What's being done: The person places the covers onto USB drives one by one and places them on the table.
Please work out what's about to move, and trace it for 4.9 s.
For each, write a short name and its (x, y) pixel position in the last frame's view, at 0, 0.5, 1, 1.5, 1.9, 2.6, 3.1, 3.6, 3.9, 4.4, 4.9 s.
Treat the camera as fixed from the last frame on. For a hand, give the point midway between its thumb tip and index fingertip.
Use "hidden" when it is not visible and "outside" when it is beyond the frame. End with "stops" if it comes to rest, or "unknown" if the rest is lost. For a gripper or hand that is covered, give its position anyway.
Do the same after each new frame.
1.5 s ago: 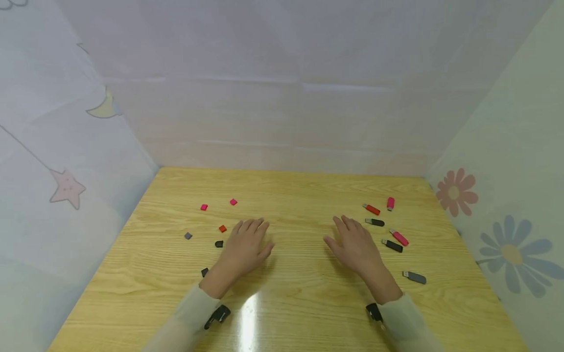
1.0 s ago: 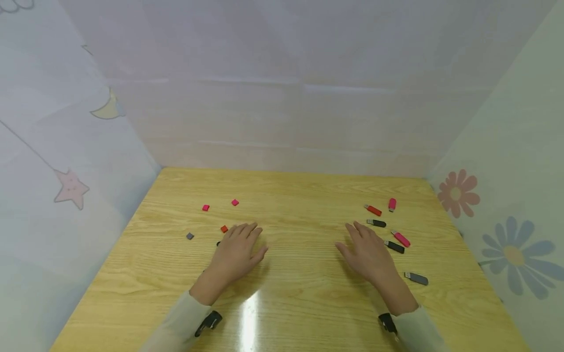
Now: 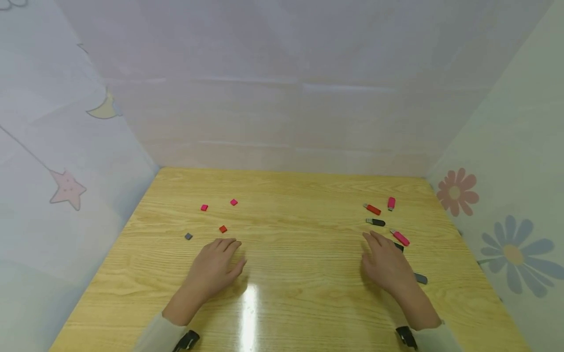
gray USB drive: (420, 279) (420, 279) (420, 279) (420, 279) (420, 279) (420, 279) (412, 274) (412, 273) (413, 272) (413, 272) (410, 268)
black USB cap: (206, 273) (206, 273) (206, 273) (206, 273) (206, 273) (206, 273) (206, 272) (206, 271) (206, 269) (210, 265) (220, 264)
left hand: (247, 253) (238, 260) (231, 266) (221, 272) (214, 275) (215, 276) (213, 275) (213, 275) (212, 272) (217, 269) (227, 270)
right hand: (371, 245) (380, 251) (392, 257) (404, 263) (408, 266) (416, 269) (418, 271) (418, 274) (419, 274) (418, 276) (413, 272)

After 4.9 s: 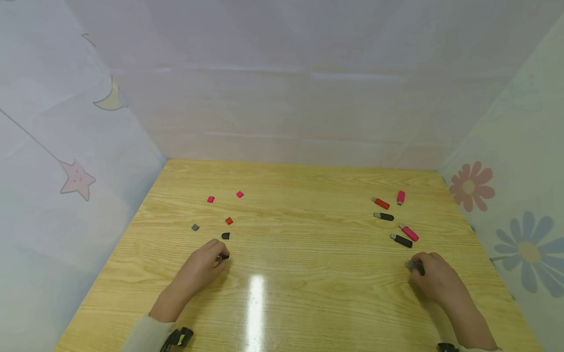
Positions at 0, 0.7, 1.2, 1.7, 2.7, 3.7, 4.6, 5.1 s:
gray USB drive: (418, 267) (410, 262) (399, 258) (389, 256) (370, 253) (353, 252) (337, 253) (332, 253)
black USB cap: (225, 256) (241, 250) (247, 246) (255, 246) (268, 247) (281, 247) (290, 250) (293, 252)
left hand: (232, 262) (249, 255) (255, 250) (263, 249) (276, 252) (289, 252) (297, 254) (301, 256)
right hand: (421, 269) (410, 263) (401, 258) (391, 258) (370, 254) (355, 254) (340, 255) (334, 257)

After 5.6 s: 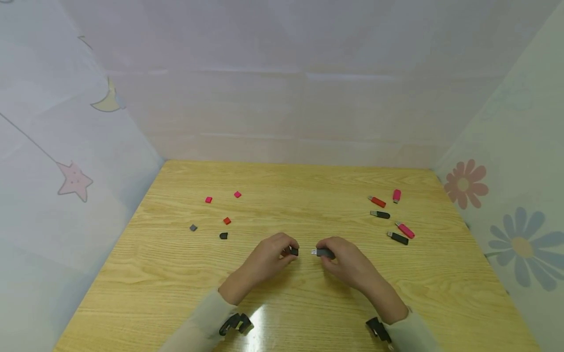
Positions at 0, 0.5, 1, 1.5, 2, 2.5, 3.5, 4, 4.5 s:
gray USB drive: (323, 253) (319, 255) (316, 255) stops
right hand: (325, 256) (321, 257) (317, 258) stops

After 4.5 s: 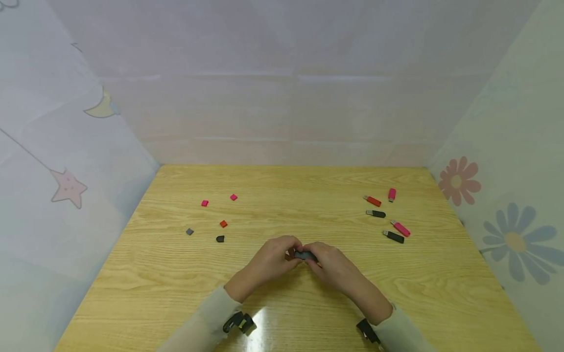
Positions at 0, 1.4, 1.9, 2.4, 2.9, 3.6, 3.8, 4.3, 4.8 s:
right hand: (310, 259) (316, 260) (315, 261) (315, 262) (316, 264) (316, 264) (315, 264) (316, 264) (321, 259)

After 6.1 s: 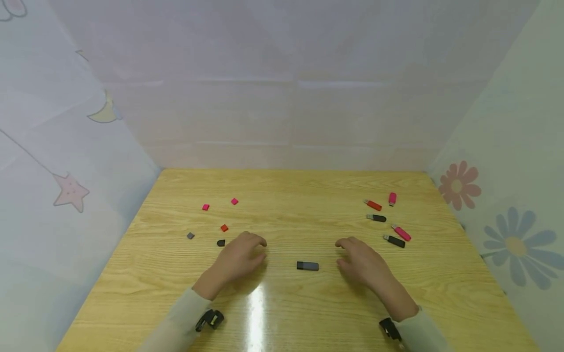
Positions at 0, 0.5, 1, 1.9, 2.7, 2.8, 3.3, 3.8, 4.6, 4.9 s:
left hand: (271, 253) (262, 251) (253, 250) (239, 246) (229, 246) stops
right hand: (344, 255) (353, 253) (362, 252) (380, 250) (397, 249) (399, 248) (405, 245) stops

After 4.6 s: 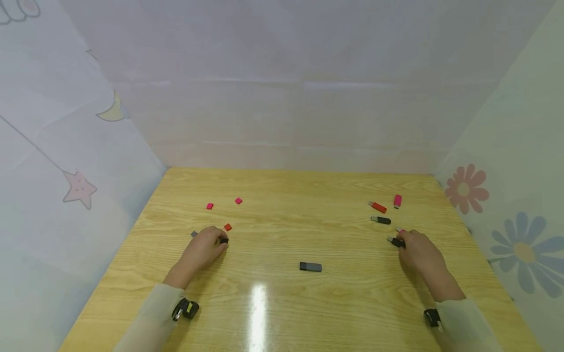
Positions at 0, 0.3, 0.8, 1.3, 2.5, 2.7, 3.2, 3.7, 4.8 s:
black USB drive: (397, 242) (397, 242) (398, 242) (398, 242) (385, 243) (381, 242) (374, 243) (367, 243) (353, 245)
rounded black USB cap: (224, 242) (224, 241) (226, 238) (229, 236) (246, 236) (249, 236) (257, 237) (264, 238) (279, 242)
left hand: (232, 245) (232, 246) (233, 243) (237, 238) (255, 240) (258, 241) (266, 241) (273, 242) (287, 244)
right hand: (407, 246) (407, 246) (409, 245) (407, 246) (390, 247) (387, 247) (379, 247) (373, 247) (358, 248)

